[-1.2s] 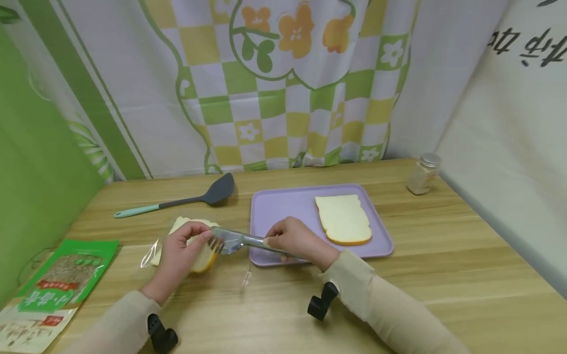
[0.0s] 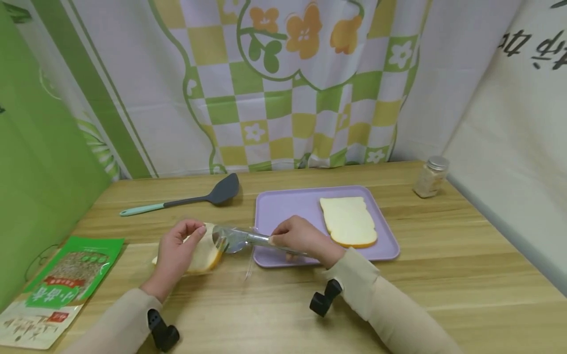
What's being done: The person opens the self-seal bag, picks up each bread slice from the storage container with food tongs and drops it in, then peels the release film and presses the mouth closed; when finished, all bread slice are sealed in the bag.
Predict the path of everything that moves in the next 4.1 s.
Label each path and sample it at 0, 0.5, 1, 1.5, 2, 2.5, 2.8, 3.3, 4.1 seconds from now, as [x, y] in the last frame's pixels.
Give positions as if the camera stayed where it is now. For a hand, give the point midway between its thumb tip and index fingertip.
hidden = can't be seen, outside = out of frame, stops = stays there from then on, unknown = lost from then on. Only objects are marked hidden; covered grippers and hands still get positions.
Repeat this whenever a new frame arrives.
metal food tongs: [260, 241] [285, 230] [326, 222] [372, 221] [400, 225] [409, 233] [405, 233] stops
right hand: [276, 241] [298, 230] [338, 223] [379, 220] [408, 224] [417, 231] [411, 232] [409, 234] [410, 229]

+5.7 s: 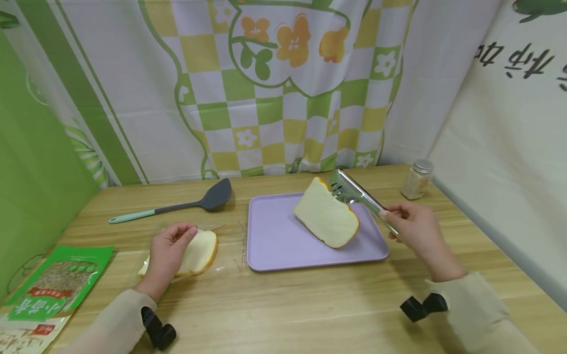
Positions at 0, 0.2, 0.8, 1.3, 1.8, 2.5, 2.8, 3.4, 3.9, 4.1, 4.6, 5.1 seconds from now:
metal food tongs: [372, 205] [365, 203] [357, 213] [374, 217] [374, 222] [379, 214] [382, 204] [379, 200] [378, 208] [377, 211] [376, 216] [376, 216]
white bread slice: [326, 213] [322, 216] [315, 217] [322, 222] [322, 222] [326, 218] [330, 211] [330, 205] [327, 208] stops
right hand: [384, 209] [377, 210] [367, 217] [383, 217] [384, 225] [391, 218] [395, 208] [386, 202] [381, 207] [381, 212] [378, 216] [380, 217]

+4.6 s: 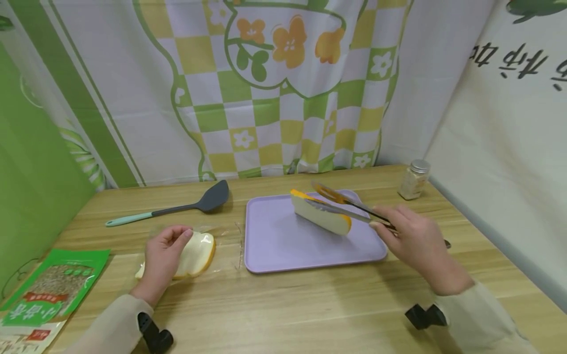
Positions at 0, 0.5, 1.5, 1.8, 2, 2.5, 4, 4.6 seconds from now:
metal food tongs: [372, 216] [373, 217] [369, 227] [369, 225] [369, 222] [333, 225] [304, 257] [282, 250]
white bread slice: [321, 212] [322, 212] [324, 212] [324, 210] [321, 205] [287, 213] [255, 257] [235, 256]
left hand: [197, 228] [198, 228] [198, 227] [199, 227] [200, 226] [209, 228] [209, 233] [208, 233]
right hand: [375, 217] [376, 218] [372, 229] [373, 228] [371, 226] [345, 226] [313, 253] [292, 246]

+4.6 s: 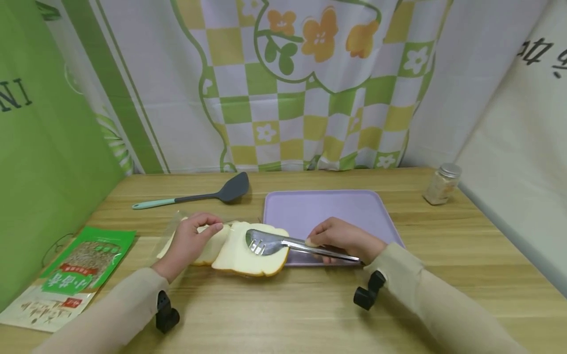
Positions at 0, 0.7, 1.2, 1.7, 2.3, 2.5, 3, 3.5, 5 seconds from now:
metal food tongs: [299, 247] [277, 242] [262, 241] [254, 236] [268, 241] [274, 251] [270, 245] [267, 247] [252, 256]
white bread slice: [252, 249] [232, 247] [220, 248] [211, 242] [212, 244] [216, 245] [211, 232] [206, 231] [199, 228]
white bread slice: [197, 245] [197, 245] [197, 245] [196, 241] [199, 248] [200, 249] [217, 245] stops
right hand: [310, 244] [287, 239] [274, 236] [264, 233] [279, 242] [286, 248] [282, 246] [274, 246] [254, 251]

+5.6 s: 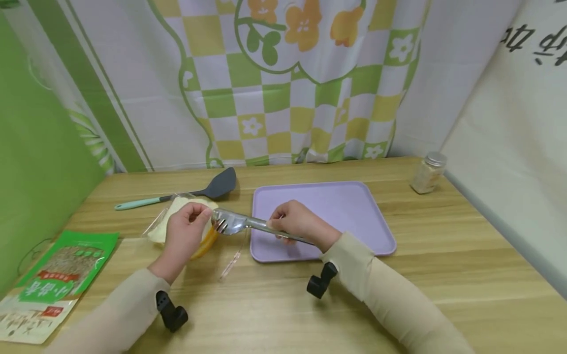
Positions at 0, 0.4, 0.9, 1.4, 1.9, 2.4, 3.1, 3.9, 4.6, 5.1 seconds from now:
metal food tongs: [261, 226] [259, 240] [267, 242] [316, 231] [376, 227] [422, 229] [443, 233] [433, 232] [428, 232] [428, 230]
white bread slice: [182, 222] [176, 231] [173, 231] [172, 236] [172, 237] [172, 236] [174, 235] [173, 235] [189, 239] [189, 239]
white bread slice: [193, 242] [186, 245] [186, 247] [185, 250] [184, 251] [184, 250] [185, 251] [184, 251] [183, 256] [183, 256]
clear self-seal plastic bag: [190, 236] [183, 242] [180, 243] [183, 244] [184, 245] stops
left hand: [214, 211] [217, 217] [213, 219] [213, 224] [211, 226] [210, 226] [213, 225] [216, 224] [212, 204] [244, 198]
right hand: [272, 228] [268, 239] [279, 242] [328, 229] [384, 223] [426, 223] [444, 230] [432, 233] [432, 226] [423, 210]

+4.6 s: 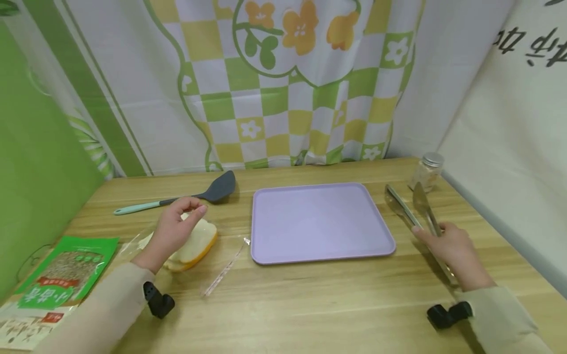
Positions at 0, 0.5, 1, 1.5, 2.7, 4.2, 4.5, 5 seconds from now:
white bread slice: [182, 240] [182, 240] [182, 240] [202, 243] [193, 238] [196, 234] stops
clear self-seal plastic bag: [186, 248] [186, 248] [199, 250] [197, 245] [206, 244] stops
left hand: [212, 207] [244, 201] [244, 232] [241, 229] [260, 224] [259, 227] [259, 227] [257, 222]
right hand: [430, 225] [421, 210] [410, 213] [384, 208] [272, 228] [270, 228] [272, 228] [279, 236]

